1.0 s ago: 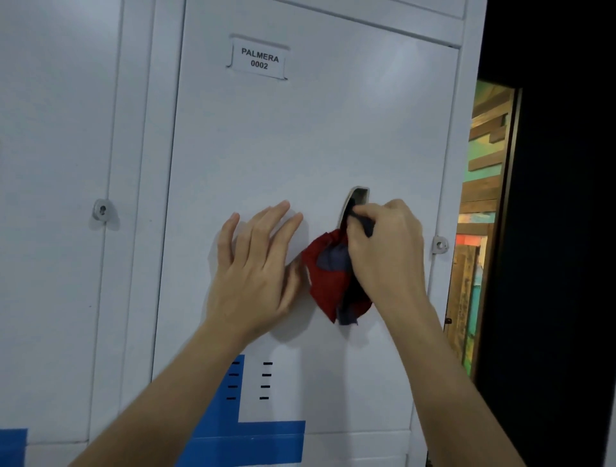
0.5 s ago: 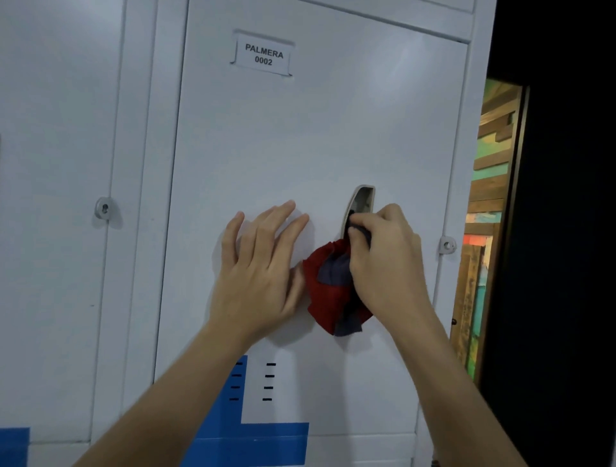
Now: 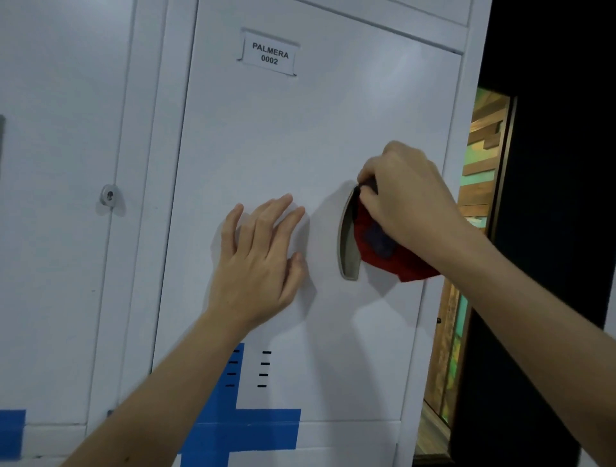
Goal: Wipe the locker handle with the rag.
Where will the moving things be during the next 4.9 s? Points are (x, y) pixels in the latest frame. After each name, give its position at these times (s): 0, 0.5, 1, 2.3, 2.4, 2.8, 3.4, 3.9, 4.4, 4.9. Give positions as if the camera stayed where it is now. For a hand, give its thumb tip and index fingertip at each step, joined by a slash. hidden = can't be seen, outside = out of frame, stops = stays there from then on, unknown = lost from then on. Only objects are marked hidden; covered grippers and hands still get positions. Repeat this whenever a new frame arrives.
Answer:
red and navy rag: (385, 243) (402, 264) (428, 236) (425, 202) (417, 227) (407, 262) (357, 270) (364, 275) (365, 279) (387, 222)
left hand: (294, 245)/(289, 203) (292, 244)/(287, 204) (292, 243)/(289, 205) (292, 243)/(289, 204) (292, 243)/(288, 204) (292, 245)/(287, 207) (294, 244)/(289, 208) (295, 245)/(289, 203) (297, 248)/(291, 207) (311, 236)/(316, 207)
right hand: (375, 175)/(368, 177) (379, 260)/(363, 233) (374, 250)/(365, 260) (370, 226)/(365, 236) (362, 253)/(358, 265) (377, 274)/(351, 288) (351, 247)/(345, 224) (341, 270)/(330, 247) (341, 257)/(329, 244) (391, 191)/(404, 177)

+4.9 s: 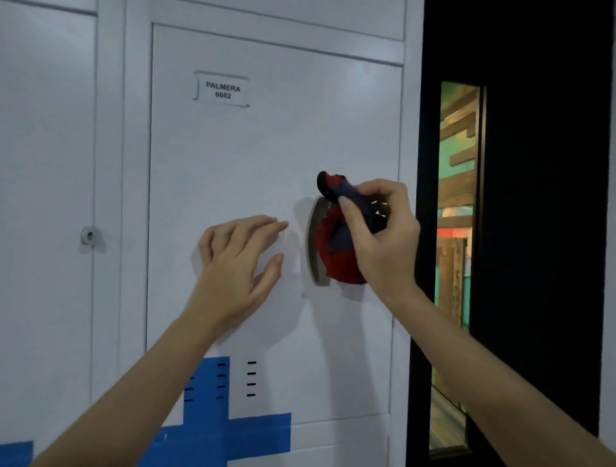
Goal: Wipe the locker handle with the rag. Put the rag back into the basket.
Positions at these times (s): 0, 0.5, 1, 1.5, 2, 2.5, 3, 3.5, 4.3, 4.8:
red and navy rag: (346, 229) (338, 237) (325, 230) (312, 223) (300, 247) (301, 257) (295, 301) (290, 316) outside outside
left hand: (278, 250)/(283, 221) (339, 206)/(321, 182) (308, 191)/(304, 172) (334, 240)/(331, 204) (314, 253)/(330, 229) (315, 266)/(329, 245) (307, 310)/(325, 290) (295, 320)/(308, 296) outside outside
right hand: (346, 201)/(355, 186) (355, 226)/(344, 193) (358, 214)/(352, 196) (374, 222)/(370, 193) (367, 228)/(365, 196) (366, 228)/(365, 196) (368, 249)/(362, 217) (360, 294)/(343, 269) outside outside

